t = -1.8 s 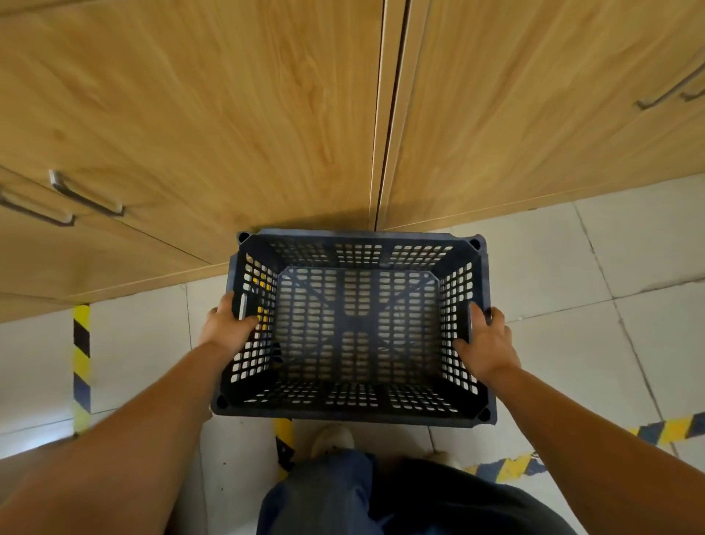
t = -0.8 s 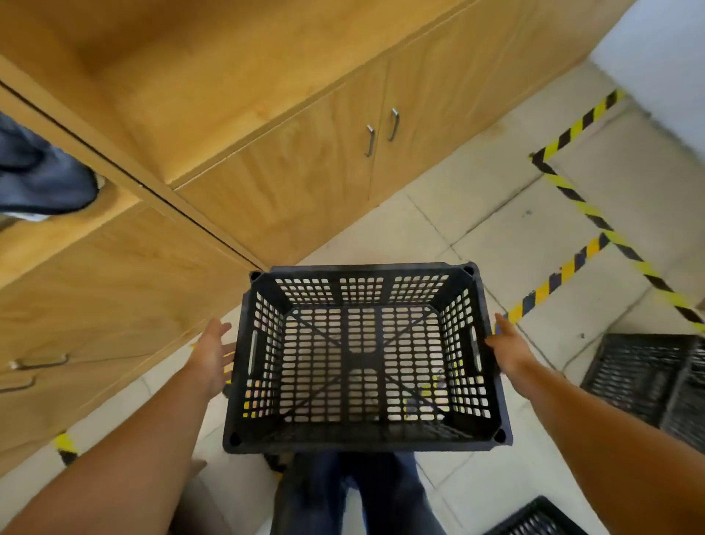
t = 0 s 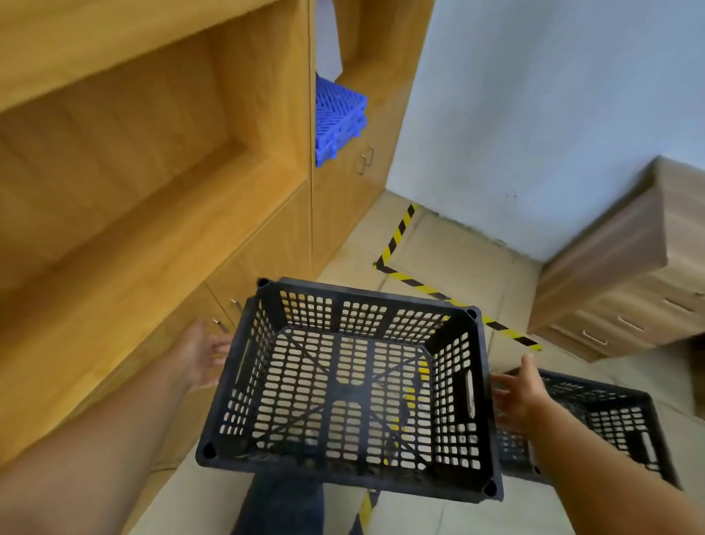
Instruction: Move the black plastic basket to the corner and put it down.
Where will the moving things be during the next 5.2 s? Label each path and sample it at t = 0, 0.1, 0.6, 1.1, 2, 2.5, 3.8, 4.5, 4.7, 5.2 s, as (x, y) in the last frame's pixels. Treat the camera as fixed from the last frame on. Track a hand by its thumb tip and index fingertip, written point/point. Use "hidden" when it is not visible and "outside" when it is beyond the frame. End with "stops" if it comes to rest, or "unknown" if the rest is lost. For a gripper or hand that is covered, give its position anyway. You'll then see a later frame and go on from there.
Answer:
black plastic basket: (355, 388) (363, 372) (403, 303) (454, 261) (473, 198) (470, 191) (454, 231) stops
left hand: (204, 315)/(241, 342) (227, 290)/(257, 320) (311, 192)/(324, 227) (390, 151)/(399, 184) (426, 103)/(431, 133) (434, 106)/(434, 131) (422, 175)/(428, 187) (432, 174)/(429, 187) (448, 166)/(445, 179) (497, 135)/(495, 147)
right hand: (522, 351)/(481, 379) (534, 337)/(488, 366) (575, 295)/(527, 310) (619, 247)/(572, 263) (597, 166)/(563, 186) (575, 163)/(550, 182) (522, 218)/(507, 222) (525, 214)/(513, 223) (531, 205)/(518, 211) (562, 170)/(552, 174)

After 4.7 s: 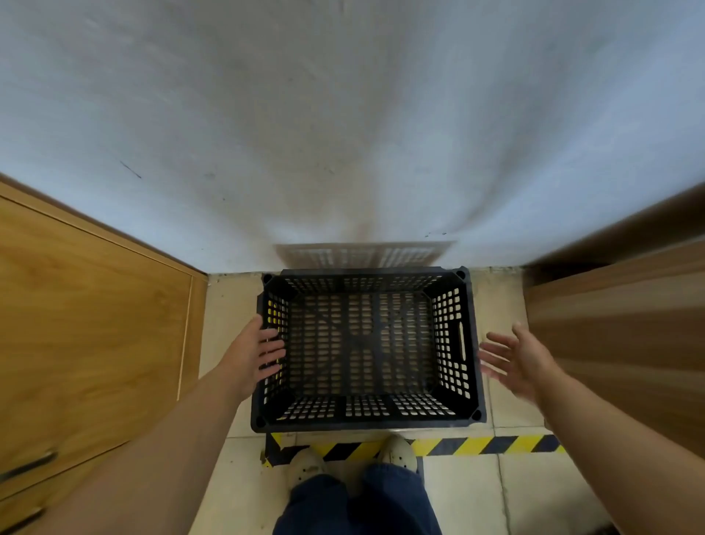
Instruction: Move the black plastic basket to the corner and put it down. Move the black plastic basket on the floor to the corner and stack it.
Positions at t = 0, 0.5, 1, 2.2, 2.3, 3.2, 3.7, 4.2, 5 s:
left hand: (263, 319)/(279, 332) (332, 310)/(352, 330) (484, 503)/(474, 507) unknown
right hand: (512, 325)/(482, 338) (648, 383)/(607, 390) outside unknown

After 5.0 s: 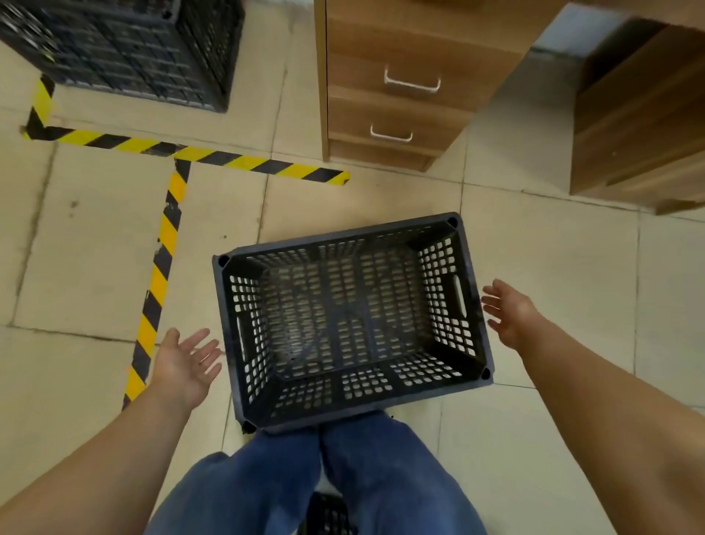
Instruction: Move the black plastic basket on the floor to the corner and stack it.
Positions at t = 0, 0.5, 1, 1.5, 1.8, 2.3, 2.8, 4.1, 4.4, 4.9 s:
black plastic basket: (352, 321) (349, 327) (298, 365) (84, 410) outside outside outside outside outside outside
left hand: (178, 328)/(213, 327) (139, 327)/(196, 326) outside unknown
right hand: (491, 282)/(476, 291) (499, 277)/(470, 294) (563, 284)/(494, 318) unknown

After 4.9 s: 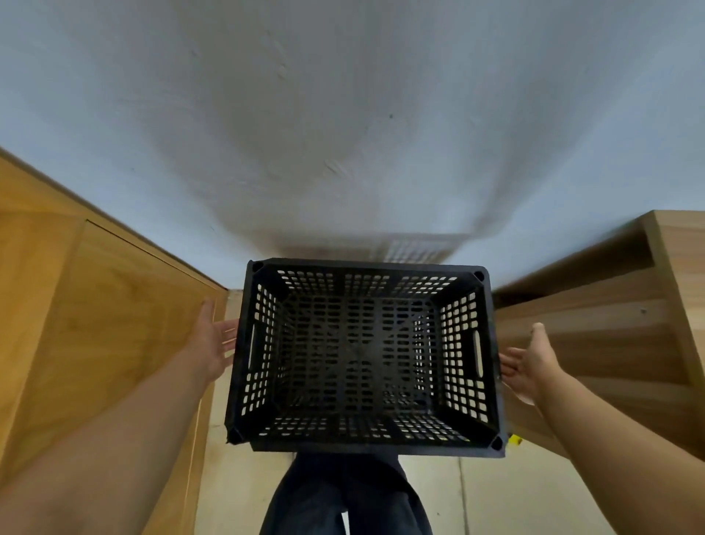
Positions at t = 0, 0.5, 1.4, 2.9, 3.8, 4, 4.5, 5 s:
black plastic basket: (366, 356) (368, 356) (361, 358) (358, 350) (357, 349) (356, 356) (348, 364) (348, 364)
left hand: (214, 298)/(248, 323) (222, 300)/(255, 324) (238, 332)/(260, 338) (268, 412)/(234, 385) (272, 422)/(239, 391) (279, 413)/(236, 383) (354, 470)/(365, 416) (398, 485)/(392, 420)
right hand: (530, 324)/(501, 350) (522, 325)/(491, 348) (497, 355)/(474, 367) (433, 416)/(483, 400) (434, 413)/(486, 393) (449, 432)/(494, 410) (457, 489)/(498, 459) outside/(533, 532)

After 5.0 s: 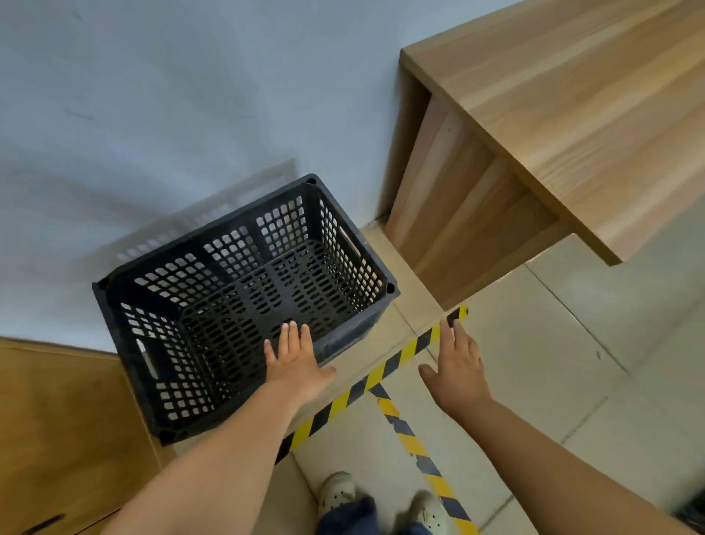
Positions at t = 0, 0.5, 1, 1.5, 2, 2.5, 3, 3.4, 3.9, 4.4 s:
left hand: (335, 363)/(303, 318) (603, 439)/(593, 384) outside outside outside outside outside outside outside outside
right hand: (422, 357)/(446, 315) (698, 495)/outside outside outside outside outside outside outside outside outside

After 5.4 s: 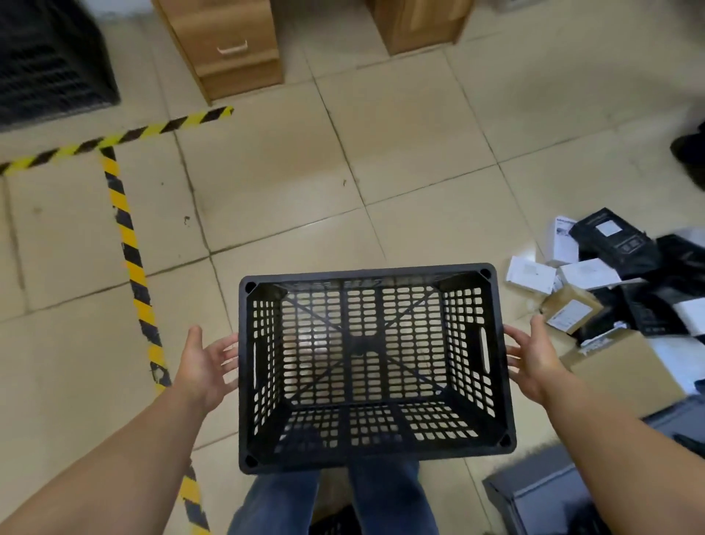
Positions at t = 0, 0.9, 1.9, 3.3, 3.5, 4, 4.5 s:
black plastic basket: (373, 366) (171, 307) outside outside outside outside outside
left hand: (198, 324)/(249, 336) outside outside unknown
right hand: (533, 314)/(491, 326) (301, 93)/(265, 191) outside outside outside outside outside

